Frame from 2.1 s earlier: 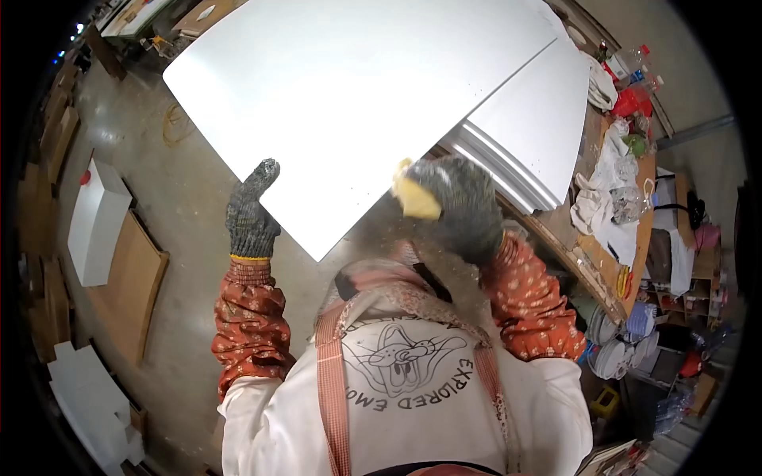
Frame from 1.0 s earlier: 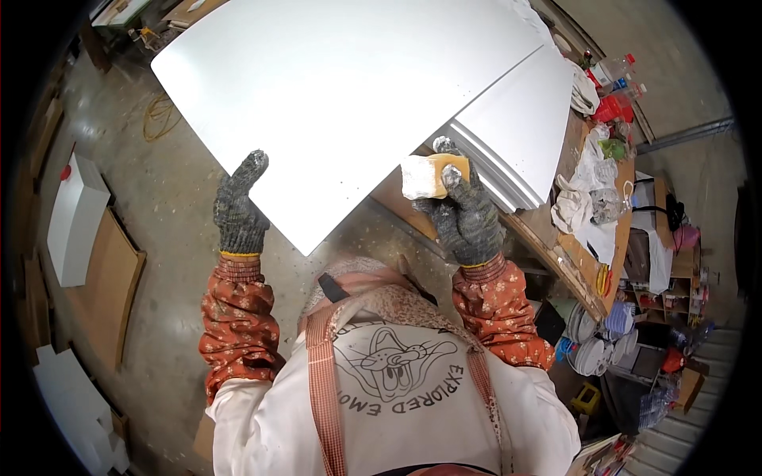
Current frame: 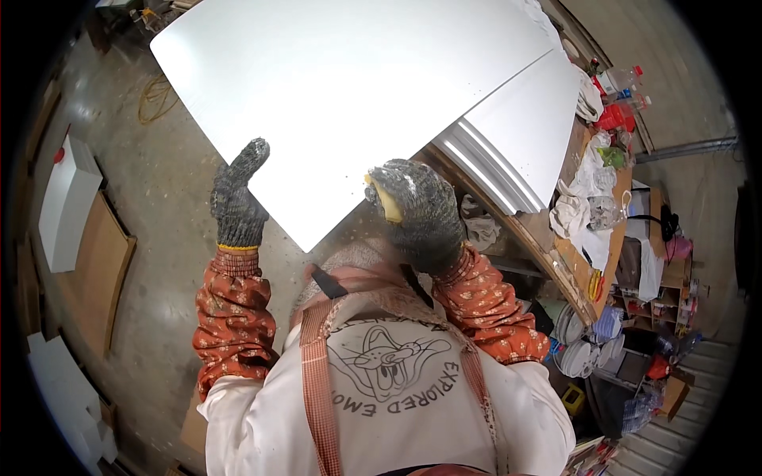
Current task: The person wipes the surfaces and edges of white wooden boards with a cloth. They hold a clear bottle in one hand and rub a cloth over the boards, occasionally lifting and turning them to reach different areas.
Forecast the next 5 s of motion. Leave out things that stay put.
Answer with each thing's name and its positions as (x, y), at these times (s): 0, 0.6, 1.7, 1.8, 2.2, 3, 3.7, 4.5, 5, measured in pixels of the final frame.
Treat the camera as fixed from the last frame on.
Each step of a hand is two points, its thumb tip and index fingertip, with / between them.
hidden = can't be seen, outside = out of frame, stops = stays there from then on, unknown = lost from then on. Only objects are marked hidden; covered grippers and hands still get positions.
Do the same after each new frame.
large white board: (339, 86) (346, 70) (367, 36) (370, 32) (370, 33) (361, 34) (364, 27) (359, 57) (344, 48)
yellow sanding sponge: (385, 198) (382, 198) (523, 69) (548, 62) (554, 53) (617, 134) (607, 104) hidden hidden
off-white wiping cloth: (569, 217) (569, 217) (569, 217) (569, 217) (569, 217) (569, 217) (501, 81) (535, 62) (325, 182)
left hand: (260, 167)/(260, 148) (258, 165)/(258, 145) (179, 170)/(195, 160) (180, 168)/(200, 159) (171, 170)/(185, 161) (202, 125)/(214, 124) (187, 137)/(203, 133) (175, 174)/(186, 168) (218, 156)/(228, 147)
right hand: (378, 204)/(377, 173) (383, 191)/(382, 174) (514, 71)/(524, 55) (537, 64)/(550, 52) (544, 56)/(555, 47) (598, 157)/(612, 147) (488, 100)/(497, 71) (534, 76)/(535, 57) (329, 194)/(324, 174)

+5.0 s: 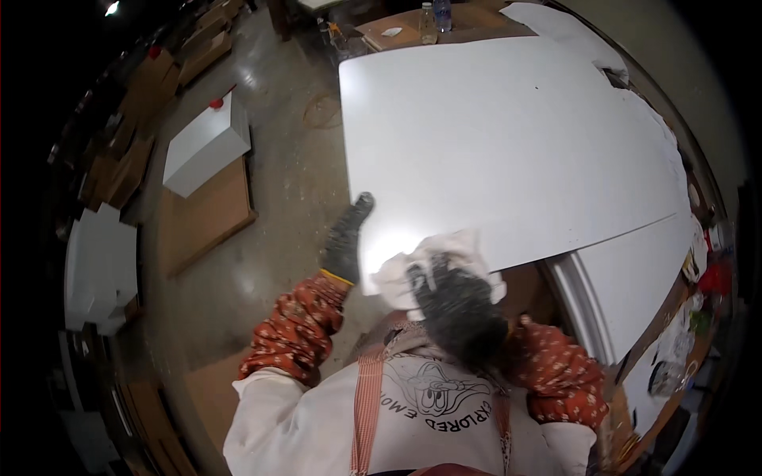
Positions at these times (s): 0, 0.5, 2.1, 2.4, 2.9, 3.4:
large white board: (500, 155) (544, 150) stops
off-white wiping cloth: (438, 268) (555, 186) (475, 59) (442, 43) (486, 52) (532, 42)
clear bottle with white cap: (427, 25) (427, 25) (458, 41) (438, 45) (446, 50) (431, 55)
left hand: (365, 205)/(376, 200) (458, 265)/(474, 266) (448, 40)/(463, 24) (425, 34)/(444, 21) (448, 52)/(453, 44) (435, 60)/(436, 50)
right hand: (437, 278)/(440, 262) (546, 218)/(568, 187) (465, 67)/(492, 65) (445, 59)/(457, 48) (481, 62)/(503, 68) (531, 51)/(544, 51)

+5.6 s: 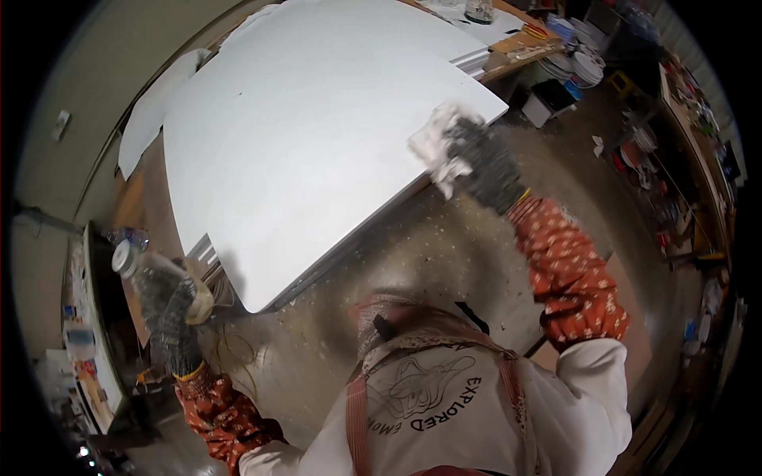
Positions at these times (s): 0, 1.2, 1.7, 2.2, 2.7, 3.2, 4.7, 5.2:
off-white wiping cloth: (441, 145) (311, 190) (273, 192) (219, 181) (252, 96) (297, 67) (546, 63) outside
clear bottle with white cap: (163, 283) (177, 200) (133, 243) (140, 247) (153, 257) (149, 259) (507, 75) outside
left hand: (138, 280)/(138, 308) (187, 217)/(171, 201) (140, 241)/(134, 235) (149, 240)/(144, 237) (160, 249)/(154, 250) (160, 262)/(153, 252) (514, 70)/(513, 51) (441, 71)/(425, 45)
right hand: (424, 182)/(416, 162) (324, 196)/(316, 160) (296, 192)/(287, 169) (240, 187)/(227, 166) (258, 112)/(248, 91) (290, 83)/(293, 65) (545, 70)/(537, 66) outside

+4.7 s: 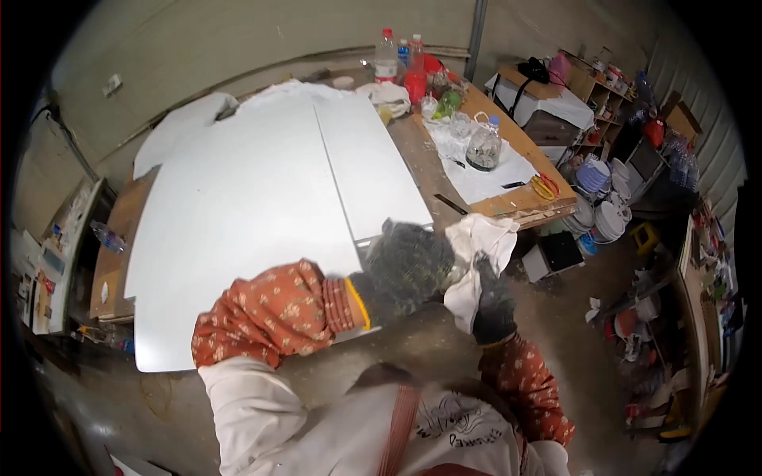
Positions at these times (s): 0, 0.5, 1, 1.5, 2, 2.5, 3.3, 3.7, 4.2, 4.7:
large white board: (244, 220) (244, 220) (229, 241) (239, 267) (233, 272) (231, 264) (240, 274) (231, 261) stops
off-white wiping cloth: (479, 256) (460, 93) (395, 85) (278, 235) (223, 304) (166, 331) (205, 172) (293, 150) (315, 252) (259, 129)
clear bottle with white cap: (438, 256) (434, 125) (417, 79) (413, 118) stops
left hand: (425, 262)/(433, 238) (303, 262)/(289, 234) (330, 345)/(322, 346) (309, 454)/(298, 453) (198, 460)/(196, 454) (176, 432)/(177, 428) (139, 418)/(143, 414) (136, 401)/(129, 402) (154, 368)/(141, 351) (218, 343)/(207, 338)
right hand: (471, 267)/(467, 257) (460, 104)/(466, 95) (401, 89)/(396, 74) (296, 229)/(273, 214) (247, 289)/(222, 278) (183, 324)/(164, 317) (211, 178)/(208, 168) (311, 161)/(304, 143) (348, 270)/(321, 247) (266, 135)/(266, 125)

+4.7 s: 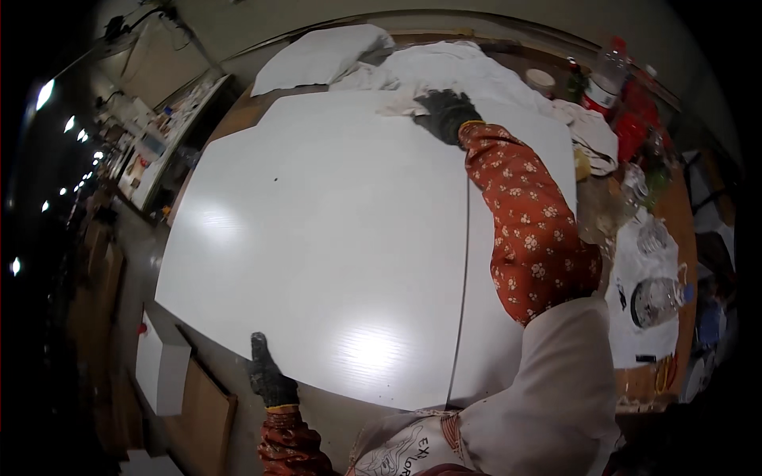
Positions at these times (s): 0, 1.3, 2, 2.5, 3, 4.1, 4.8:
large white board: (327, 238) (337, 267) (106, 272) (144, 369) (306, 302) (296, 240) (316, 228)
off-white wiping cloth: (408, 104) (492, 239) (306, 355) (370, 191) (474, 339) (377, 84) (428, 63)
left hand: (266, 345)/(259, 331) (307, 441)/(302, 426) unknown
right hand: (415, 118)/(420, 100) (510, 270)/(513, 236) (341, 360)/(314, 350) (459, 125)/(408, 37) (473, 334)/(435, 305) (367, 112)/(375, 99) (401, 83)/(421, 71)

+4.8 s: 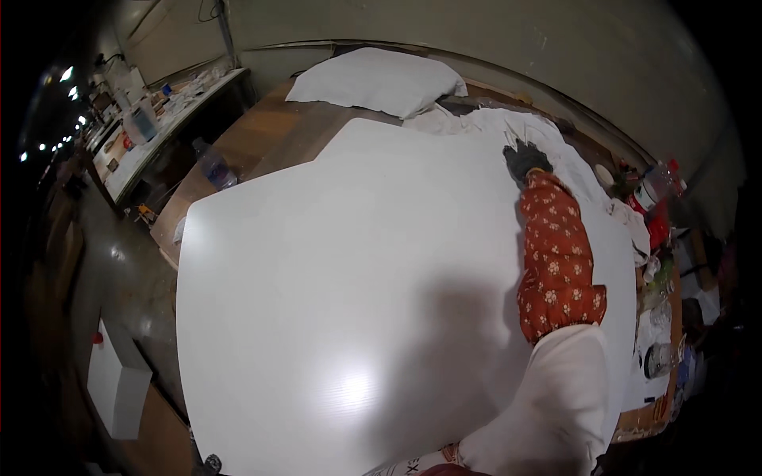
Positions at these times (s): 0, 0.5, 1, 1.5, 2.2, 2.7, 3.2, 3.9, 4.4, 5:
large white board: (351, 286) (347, 298) (332, 329) (333, 349) (394, 305) (394, 321) (365, 300) (365, 289) (365, 295) (345, 330)
off-white wiping cloth: (514, 133) (289, 309) (205, 256) (317, 311) (237, 230) (350, 202) (319, 325) (303, 379) (329, 391) (441, 236)
left hand: (218, 461)/(193, 438) outside/(216, 458) outside/(269, 464) (339, 448)/(302, 391) (241, 249)/(214, 235) (353, 216)/(351, 200) (357, 347)/(329, 308) (344, 393)/(326, 369) (350, 414)/(331, 382) outside/(212, 464)
right hand: (486, 147)/(501, 137) (334, 330)/(309, 302) (230, 302)/(219, 277) (366, 359)/(336, 340) (558, 250)/(568, 225) (564, 239)/(577, 226) (572, 234)/(583, 223) (588, 233)/(573, 220) (569, 240)/(568, 225) (454, 252)/(458, 229)

